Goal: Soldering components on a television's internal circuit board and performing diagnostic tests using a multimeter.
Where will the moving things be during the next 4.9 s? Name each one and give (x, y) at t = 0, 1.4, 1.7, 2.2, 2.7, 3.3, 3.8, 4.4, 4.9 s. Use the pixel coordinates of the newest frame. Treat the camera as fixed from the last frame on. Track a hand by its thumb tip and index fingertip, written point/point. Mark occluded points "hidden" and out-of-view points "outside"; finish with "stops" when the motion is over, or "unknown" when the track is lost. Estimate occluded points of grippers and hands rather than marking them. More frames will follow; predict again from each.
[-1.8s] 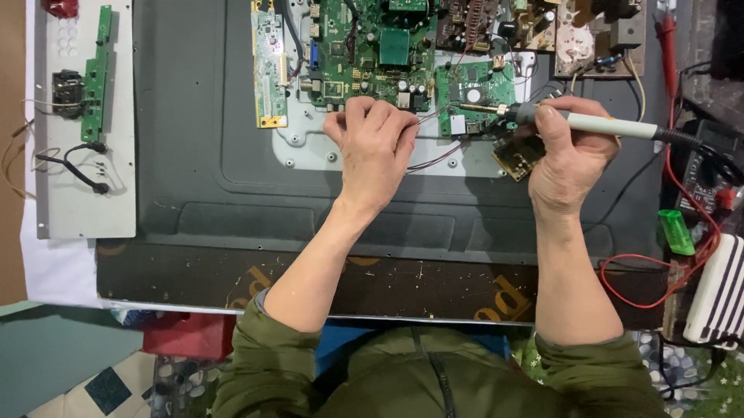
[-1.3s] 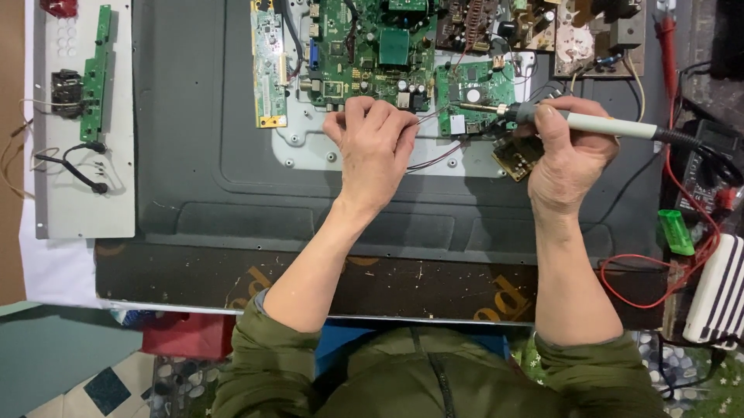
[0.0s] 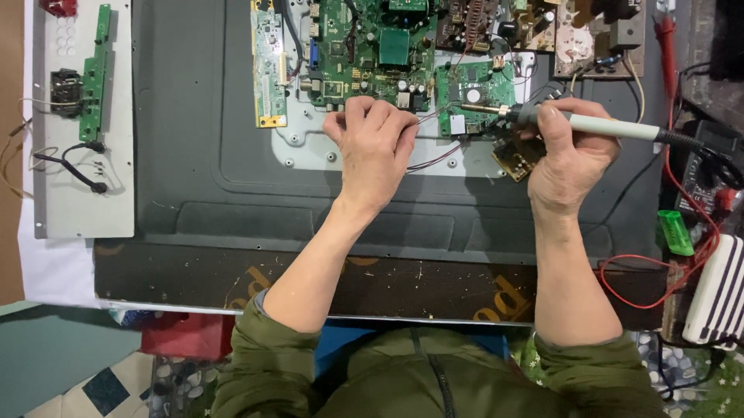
thin red wire: (417, 166) (417, 166) (417, 166) (417, 165) (417, 166) (417, 165) (436, 161) stops
left hand: (410, 119)/(413, 124) (410, 119)/(414, 123) (411, 119)/(413, 123) (410, 119)/(413, 123) (409, 118)/(414, 124) (409, 119)/(412, 124) (447, 141)/(427, 126) (436, 123)/(430, 100) (438, 128)/(432, 109)
right hand: (546, 106)/(547, 109) (538, 108)/(542, 110) (543, 106)/(547, 108) (545, 105)/(548, 108) (539, 108)/(544, 109) (542, 108)/(546, 110) (548, 109)/(549, 111) (540, 106)/(546, 104) (530, 108)/(539, 105)

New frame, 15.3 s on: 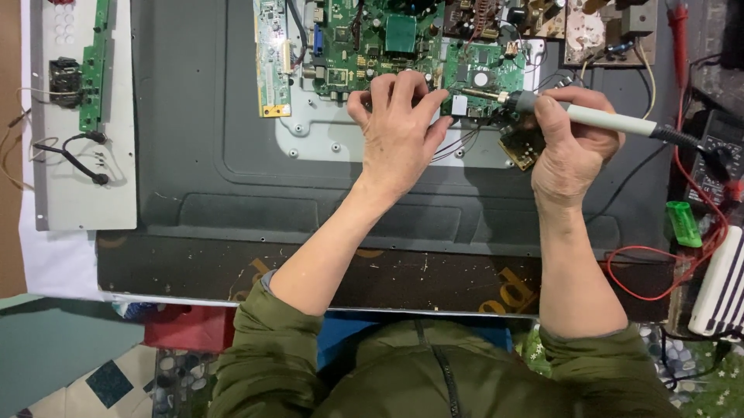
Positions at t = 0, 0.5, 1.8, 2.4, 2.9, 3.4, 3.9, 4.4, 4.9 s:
soldering iron with white and grey handle: (559, 111) (556, 111) (557, 110) (561, 108) (563, 109) (576, 106) (561, 67) (525, 35) (522, 52)
left hand: (443, 117)/(441, 101) (443, 116)/(441, 101) (443, 116)/(443, 100) (443, 116)/(442, 101) (444, 114)/(442, 101) (414, 99)/(402, 72) (413, 98)/(400, 71) (397, 68)/(388, 51) (408, 46)/(398, 38)
right hand: (542, 96)/(549, 98) (540, 99)/(546, 98) (541, 97)/(549, 98) (546, 97)/(552, 96) (550, 94)/(552, 97) (562, 88)/(569, 87) (533, 59)/(551, 50) (505, 28)/(514, 18) (505, 43)/(510, 37)

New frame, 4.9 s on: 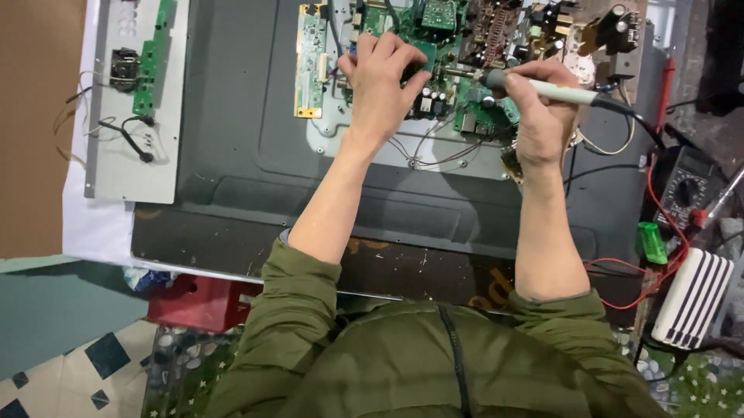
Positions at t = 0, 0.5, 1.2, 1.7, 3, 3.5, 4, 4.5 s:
soldering iron with white and grey handle: (523, 85) (529, 85) (541, 88) (529, 89) (524, 89) (519, 92) stops
left hand: (429, 69)/(422, 63) (423, 59)/(419, 48) (423, 68)/(415, 45) stops
right hand: (509, 76)/(515, 72) (509, 79)/(512, 72) (525, 77)/(531, 76) (506, 81)/(514, 76) (503, 83)/(510, 76) (499, 88)/(505, 83) stops

